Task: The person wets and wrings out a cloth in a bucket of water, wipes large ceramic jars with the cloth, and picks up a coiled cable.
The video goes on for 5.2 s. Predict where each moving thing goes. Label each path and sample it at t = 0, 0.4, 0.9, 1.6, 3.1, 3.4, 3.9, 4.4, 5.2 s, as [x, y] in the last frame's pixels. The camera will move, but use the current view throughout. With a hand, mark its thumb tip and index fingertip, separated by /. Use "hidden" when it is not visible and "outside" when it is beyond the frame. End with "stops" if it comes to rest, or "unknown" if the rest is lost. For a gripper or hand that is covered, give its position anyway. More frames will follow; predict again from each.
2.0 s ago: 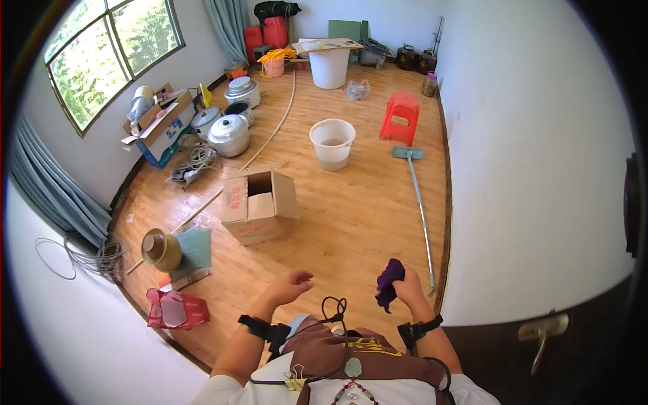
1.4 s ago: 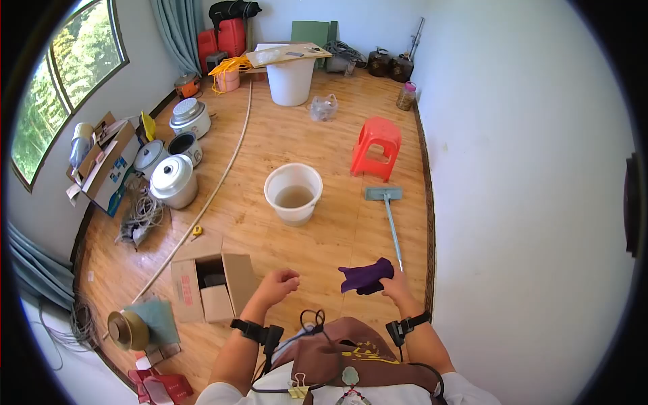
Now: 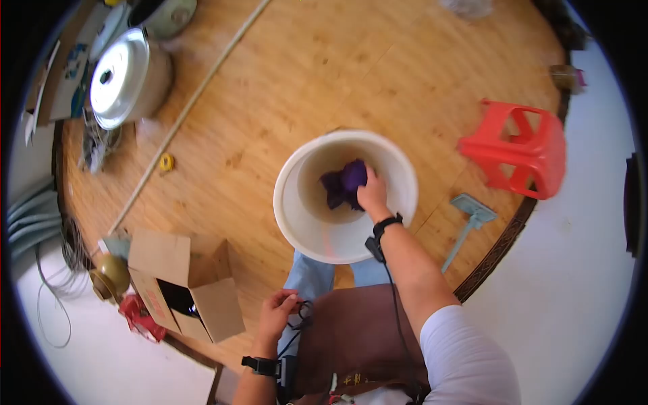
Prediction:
purple cloth: [344, 184] [342, 196] [342, 200] [370, 201] [367, 246] [368, 251] [355, 226] [343, 221] [587, 227]
left hand: [293, 295]/[297, 293] [329, 283]/[330, 279] [318, 188]/[332, 203] [356, 209]/[370, 200] [342, 242]/[386, 240] [313, 238]/[376, 239] [382, 246]/[357, 219] [371, 268]/[329, 239] [594, 263]/[584, 217]
right hand: [362, 183]/[365, 162] [328, 201]/[322, 190] [357, 227]/[345, 207] [389, 187]/[371, 178] [410, 194]/[380, 159] [395, 193]/[375, 190] [338, 198]/[341, 190] [340, 229]/[345, 218] [591, 221]/[576, 215]

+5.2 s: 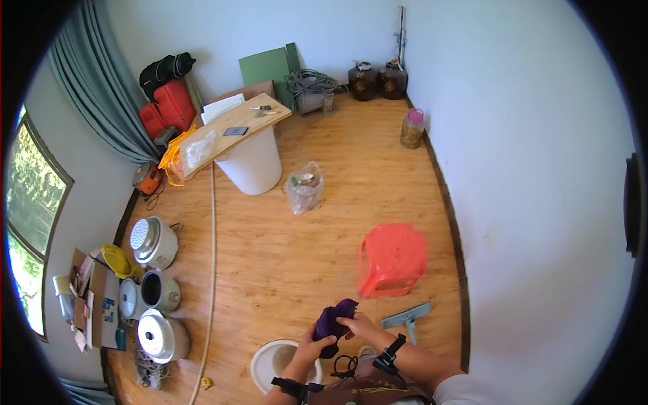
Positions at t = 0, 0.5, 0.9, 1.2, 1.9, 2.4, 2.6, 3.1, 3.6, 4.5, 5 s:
purple cloth: [332, 323] [316, 241] [309, 151] [330, 129] [368, 72] [378, 53] [379, 58] [378, 58] [360, 60] [366, 68] [359, 64]
left hand: [336, 337]/[326, 321] [304, 248]/[306, 245] [285, 151]/[285, 154] [318, 123]/[316, 127] [360, 65]/[362, 65] [376, 48]/[380, 53] [374, 52]/[377, 57] [362, 63]/[357, 66] [358, 68]/[356, 69] stops
right hand: [337, 316]/[335, 319] [326, 227]/[325, 227] [334, 140]/[333, 144] [348, 120]/[347, 125] [373, 72]/[373, 76] [380, 53]/[380, 58] [380, 56]/[381, 58] [378, 58]/[379, 58] [358, 63]/[357, 60] [365, 68]/[367, 68] [356, 63]/[355, 61]

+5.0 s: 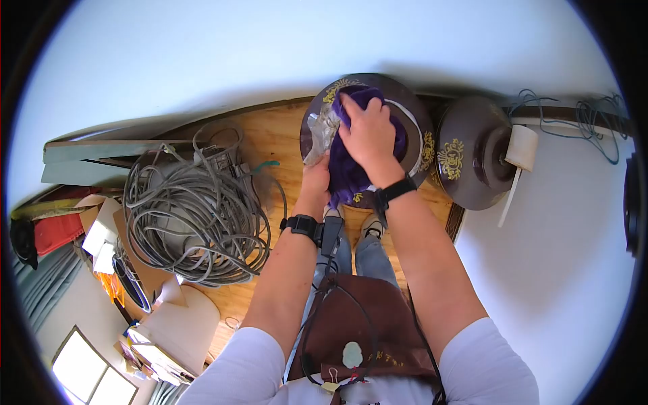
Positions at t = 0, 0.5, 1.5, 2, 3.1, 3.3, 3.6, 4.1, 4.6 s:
purple cloth: [356, 147] [372, 163] [449, 273] [475, 268] [531, 146] [510, 129] [505, 156] [505, 175] [520, 174]
bamboo ladle with thin white handle: [521, 151] [521, 151] [521, 151] [506, 134] [410, 141] stops
left hand: [327, 150]/[336, 148] [325, 149]/[329, 149] [508, 204]/[492, 199] [480, 204]/[476, 211] [367, 208]/[352, 194] [429, 199]/[424, 179] [491, 149]/[478, 135] [491, 139]/[473, 136] [491, 139]/[477, 144]
right hand: [346, 124]/[346, 99] [377, 181]/[353, 174] [447, 289]/[456, 267] [473, 280]/[481, 262] [528, 160]/[537, 141] [492, 133]/[497, 114] [515, 135]/[524, 125] [506, 188]/[521, 179] [535, 164]/[544, 158]

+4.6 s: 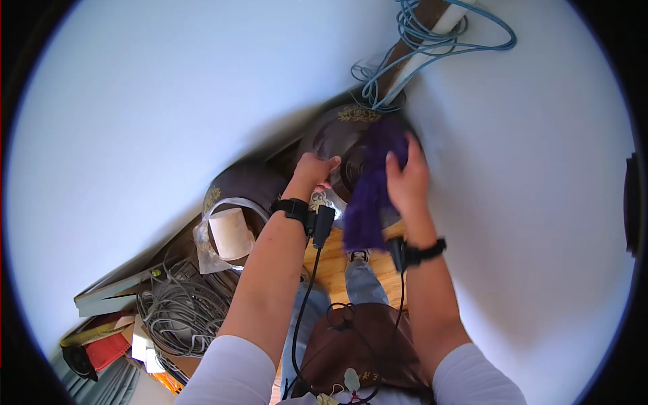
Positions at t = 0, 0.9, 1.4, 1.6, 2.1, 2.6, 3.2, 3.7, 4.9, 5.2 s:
purple cloth: [373, 182] [380, 176] [396, 190] [428, 196] [394, 162] [360, 211] [358, 196] [432, 199] [340, 233] [382, 255]
left hand: [338, 158]/[328, 173] [308, 159]/[300, 146] [348, 163]/[341, 130] [348, 162]/[340, 128] [347, 160]/[337, 140] [347, 155]/[337, 141] [344, 149]/[341, 133] [359, 155]/[337, 131] [350, 152]/[332, 130] [333, 221]/[308, 190]
right hand: [391, 153]/[405, 133] [336, 188]/[320, 180] [391, 220]/[375, 212] [437, 209]/[431, 188] [378, 172]/[379, 155] [356, 208]/[355, 196] [361, 186]/[357, 171] [438, 195]/[446, 172] [334, 240]/[349, 225] [386, 252]/[390, 238]

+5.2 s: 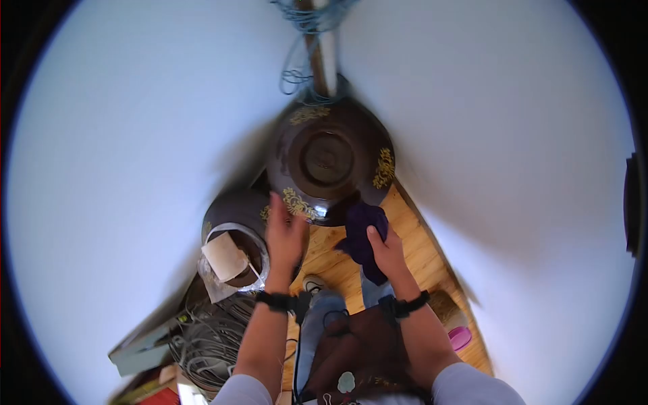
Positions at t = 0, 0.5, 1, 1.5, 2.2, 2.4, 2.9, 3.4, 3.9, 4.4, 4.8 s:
purple cloth: [364, 235] [271, 186] [301, 127] [284, 188] [329, 106] [298, 99] [297, 122] [275, 177] [350, 226] [375, 113] [342, 99]
left hand: [305, 216]/[275, 195] [252, 169]/[249, 161] [305, 119]/[307, 102] [295, 194]/[276, 179] [326, 112]/[329, 98] [345, 109]/[354, 101] [295, 111]/[294, 107] [264, 168]/[261, 172] [360, 244]/[357, 240] [447, 273]/[456, 244] [454, 260]/[462, 232]
right hand: [365, 230]/[369, 216] [317, 158]/[329, 121] [310, 156]/[310, 120] [309, 158]/[306, 120] [311, 154]/[313, 118] [315, 155]/[317, 123] [315, 151]/[316, 116] [314, 152]/[317, 117] [371, 217]/[365, 207] [367, 108]/[380, 90] [349, 114]/[345, 96]

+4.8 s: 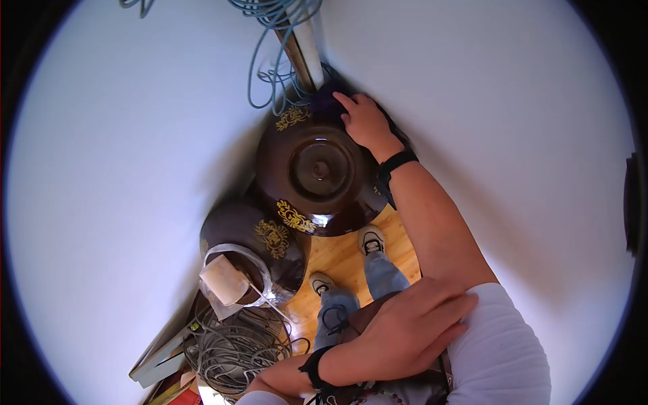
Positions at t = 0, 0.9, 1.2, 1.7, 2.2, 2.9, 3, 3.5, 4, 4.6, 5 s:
purple cloth: [332, 98] [355, 262] [392, 258] [378, 221] [337, 214] [365, 216] [369, 215] [408, 206] [363, 195] [387, 171] [359, 203]
left hand: [458, 327]/[472, 298] [401, 393]/[391, 383] [367, 369]/[373, 355] [329, 203]/[313, 178] [303, 274]/[289, 246] [358, 218]/[331, 183] [361, 204]/[338, 171] [355, 191]/[333, 166] [357, 191]/[336, 167] stops
right hand: [342, 115]/[336, 94] [373, 246]/[378, 238] [401, 255]/[408, 242] [345, 225]/[361, 207] [275, 224]/[270, 216] [355, 233]/[347, 232] [372, 222]/[365, 224] [400, 203]/[416, 191] [376, 182]/[372, 178] [396, 167]/[396, 155] [368, 191]/[358, 187]

